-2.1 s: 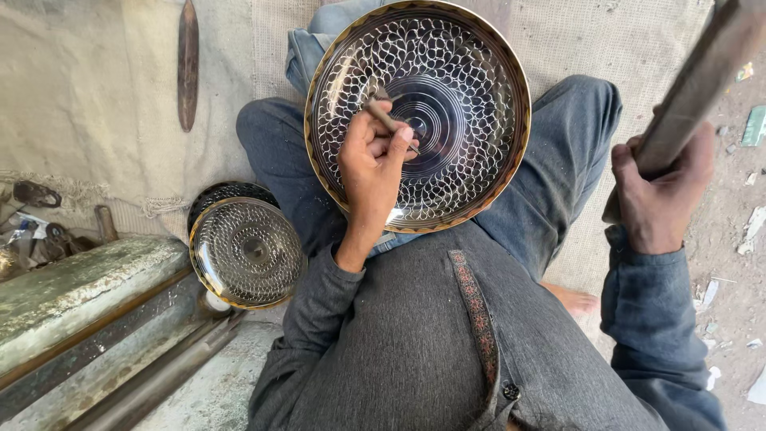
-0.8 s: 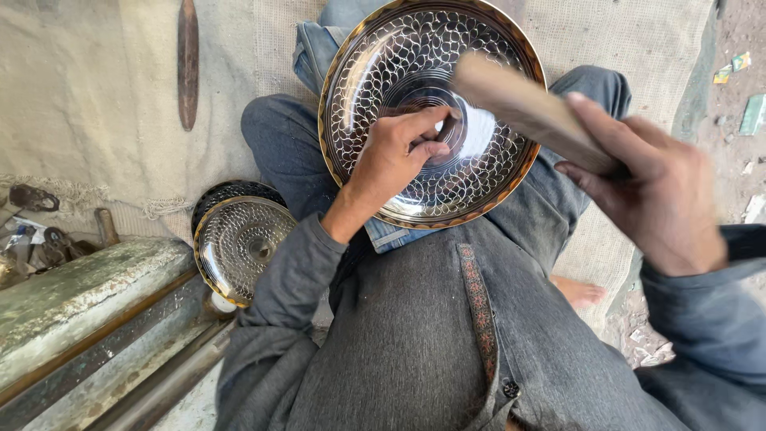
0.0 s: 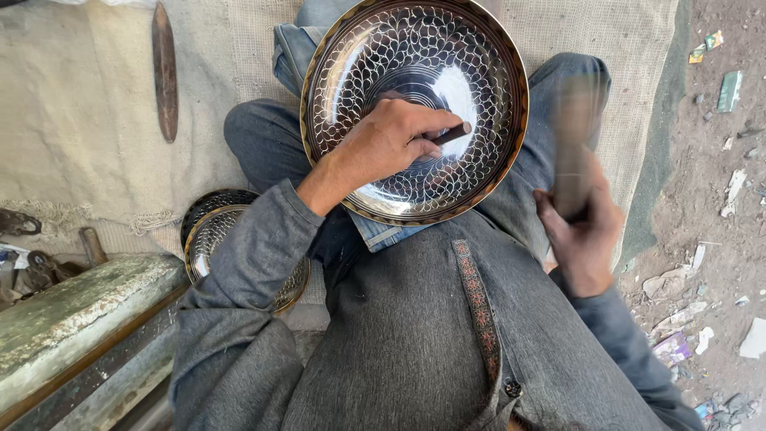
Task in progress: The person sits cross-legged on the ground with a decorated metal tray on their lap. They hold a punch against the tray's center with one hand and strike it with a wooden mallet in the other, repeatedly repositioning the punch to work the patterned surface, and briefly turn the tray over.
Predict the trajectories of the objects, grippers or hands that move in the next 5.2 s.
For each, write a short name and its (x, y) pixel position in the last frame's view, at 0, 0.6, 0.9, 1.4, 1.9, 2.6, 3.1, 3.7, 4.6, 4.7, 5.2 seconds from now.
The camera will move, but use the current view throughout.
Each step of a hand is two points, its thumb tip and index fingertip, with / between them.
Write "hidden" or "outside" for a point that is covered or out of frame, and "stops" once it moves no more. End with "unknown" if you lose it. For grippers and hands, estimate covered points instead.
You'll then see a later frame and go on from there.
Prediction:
small metal punch: (451, 134) (380, 126) (380, 127) (383, 128) (402, 110) (452, 124) (456, 127) (418, 111) (377, 117) (381, 122) (366, 120)
flat wooden mallet stick: (572, 162) (555, 92) (545, 80) (543, 80) (549, 73) (576, 148) (570, 168) (538, 104) (517, 65) (558, 76) (557, 57)
left hand: (441, 151)/(463, 124) (403, 131)/(384, 124) (404, 129)/(384, 120) (405, 126)/(384, 122) (418, 121)/(404, 97) (444, 144)/(466, 113) (444, 140)/(467, 120) (420, 132)/(422, 94) (400, 122)/(382, 122) (399, 121)/(381, 119) (389, 123)/(373, 122)
right hand: (530, 197)/(570, 153) (516, 118)/(491, 63) (511, 91)/(464, 50) (478, 85)/(414, 49) (525, 104)/(499, 37) (529, 190)/(568, 132) (526, 196)/(575, 149) (519, 149)/(536, 78) (494, 76)/(432, 39) (487, 85)/(428, 41) (505, 70)/(452, 25)

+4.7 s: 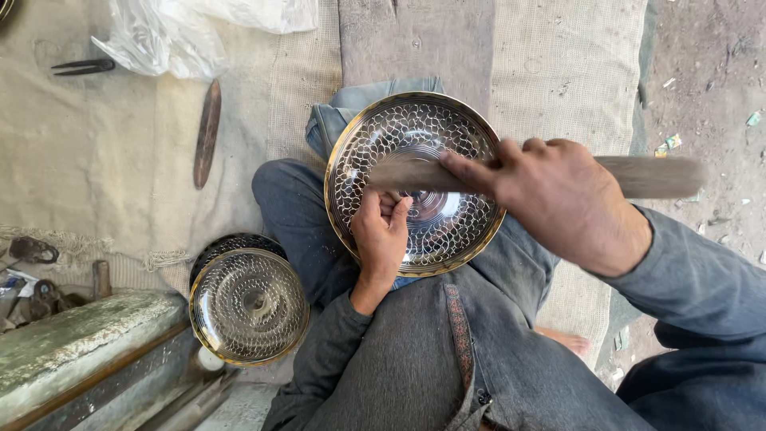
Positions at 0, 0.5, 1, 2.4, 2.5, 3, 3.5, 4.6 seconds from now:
small metal punch: (396, 196) (384, 193) (388, 195) (441, 195) (445, 199) (442, 200) (440, 198) (398, 183)
flat wooden mallet stick: (535, 176) (534, 163) (493, 166) (533, 223) (528, 239) (528, 254) (536, 237) (501, 161)
left hand: (411, 196)/(396, 194) (402, 198)/(389, 195) (409, 195)/(392, 201) (437, 211)/(447, 192) (438, 214)/(455, 196) (433, 216)/(454, 199) (431, 212)/(450, 197) (408, 195)/(401, 180)
right hand: (482, 177)/(438, 144) (496, 167)/(457, 134) (470, 182)/(431, 143) (517, 253)/(543, 194) (513, 273)/(535, 220) (510, 276)/(544, 238) (507, 259)/(541, 218) (483, 189)/(457, 131)

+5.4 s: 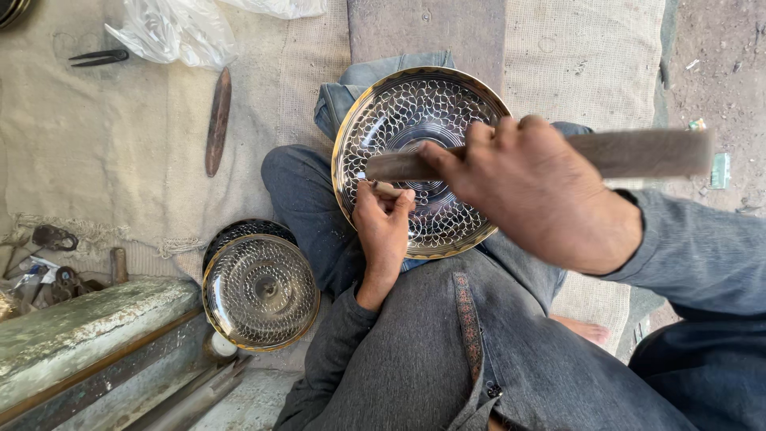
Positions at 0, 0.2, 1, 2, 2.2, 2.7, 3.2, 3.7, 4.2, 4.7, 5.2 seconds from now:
small metal punch: (388, 190) (338, 156) (397, 190) (468, 165) (455, 156) (424, 160) (446, 156) (463, 158) (483, 186) (429, 68) (341, 205)
flat wooden mallet stick: (539, 159) (514, 157) (545, 99) (550, 220) (560, 187) (583, 144) (570, 139) (584, 170) (555, 244) (550, 236) (555, 217)
left hand: (411, 189)/(393, 189) (365, 155)/(344, 153) (411, 198)/(408, 177) (464, 182)/(481, 155) (459, 173)/(463, 141) (439, 169)/(427, 159) (456, 172)/(448, 142) (462, 179)/(470, 147) (466, 197)/(495, 179) (440, 99)/(448, 72) (360, 206)/(352, 199)
right hand: (477, 167)/(429, 133) (500, 184)/(495, 112) (522, 143)/(555, 102) (535, 240)/(566, 192) (547, 210)/(554, 157) (511, 170)/(491, 121) (542, 168)/(538, 94) (561, 206)/(573, 138) (533, 269)/(570, 224) (525, 256)/(564, 219) (530, 238)/(567, 202)

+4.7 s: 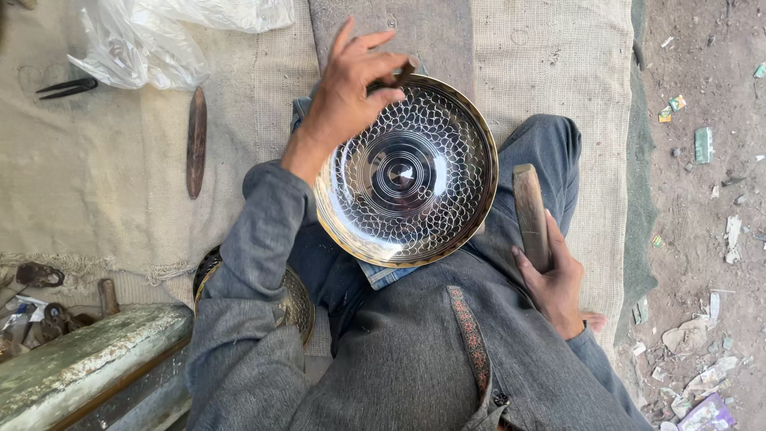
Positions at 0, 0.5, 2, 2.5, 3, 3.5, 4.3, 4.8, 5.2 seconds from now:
small metal punch: (396, 75) (323, 219) (384, 180) (384, 179) (417, 172) (439, 192) (393, 174) (374, 184) (375, 181)
flat wooden mallet stick: (535, 230) (538, 211) (510, 147) (526, 150) (519, 171) (545, 227) (521, 153) (511, 128) (493, 125)
left hand: (411, 105)/(415, 78) (343, 219)/(334, 213) (401, 185)/(386, 174) (401, 186)/(388, 178) (419, 188)/(421, 160) (427, 201)/(450, 185) (406, 188)/(396, 172) (396, 183)/(382, 184) (398, 182)/(381, 185)
right hand: (513, 252)/(547, 212) (515, 234)/(548, 195) (466, 167)/(422, 125) (467, 165)/(428, 126) (507, 208)/(508, 145) (513, 245)/(556, 207) (477, 178)/(448, 133) (460, 141)/(410, 118) (440, 144)/(383, 121)

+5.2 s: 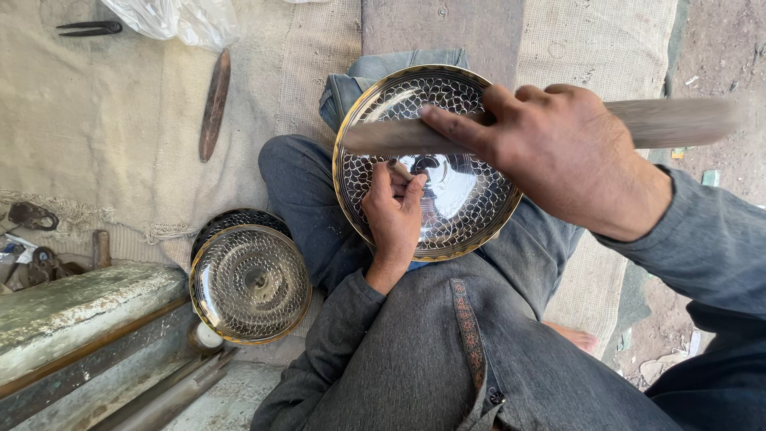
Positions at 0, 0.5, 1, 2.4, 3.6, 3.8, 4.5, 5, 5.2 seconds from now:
small metal punch: (402, 171) (415, 163) (446, 168) (463, 185) (411, 161) (404, 168) (398, 176) (404, 172) (410, 170)
flat wooden mallet stick: (545, 129) (551, 135) (576, 205) (548, 235) (530, 137) (522, 135) (546, 136) (566, 145) (570, 151)
left hand: (425, 176)/(408, 176) (431, 174)/(421, 160) (449, 183)/(455, 157) (449, 196)/(479, 181) (424, 177)/(415, 159) (419, 179)/(406, 167) (420, 182)/(402, 171) (423, 182)/(408, 171) (426, 182)/(414, 167)
right hand: (485, 142)/(431, 109) (502, 151)/(464, 105) (541, 221)/(548, 161) (525, 250)/(572, 211) (503, 158)/(473, 118) (492, 153)/(458, 115) (493, 143)/(452, 106) (504, 140)/(451, 115) (513, 145)/(465, 114)

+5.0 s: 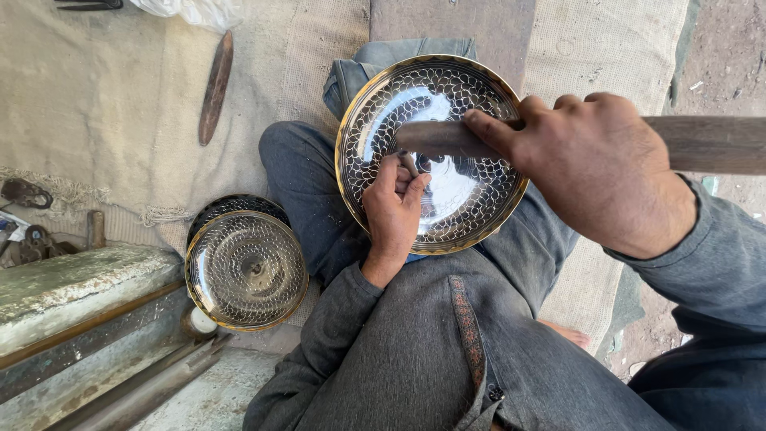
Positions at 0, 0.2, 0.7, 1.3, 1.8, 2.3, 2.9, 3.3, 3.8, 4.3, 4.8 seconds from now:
small metal punch: (409, 164) (415, 163) (442, 163) (465, 191) (460, 181) (463, 184) (448, 166) (423, 160) (394, 182) (389, 180) (368, 145)
flat wooden mallet stick: (580, 141) (584, 148) (573, 168) (539, 237) (539, 236) (535, 231) (555, 198) (546, 158) (561, 133) (558, 141) (548, 192)
left hand: (428, 175)/(413, 164) (431, 175)/(419, 159) (447, 182)/(447, 154) (454, 203)/(479, 189) (449, 195)/(475, 177) (450, 197)/(478, 178) (445, 182)/(456, 155) (432, 177)/(424, 150) (418, 181)/(400, 175) (412, 179)/(392, 173) (392, 145)/(372, 138)
right hand: (516, 134)/(463, 106) (525, 140)/(477, 106) (540, 194)/(542, 126) (525, 261)/(562, 217) (520, 255)/(562, 215) (519, 252)/(558, 209) (527, 206)/(542, 151) (516, 184)/(497, 126) (485, 154)/(430, 126) (481, 165)/(430, 133) (517, 219)/(546, 177)

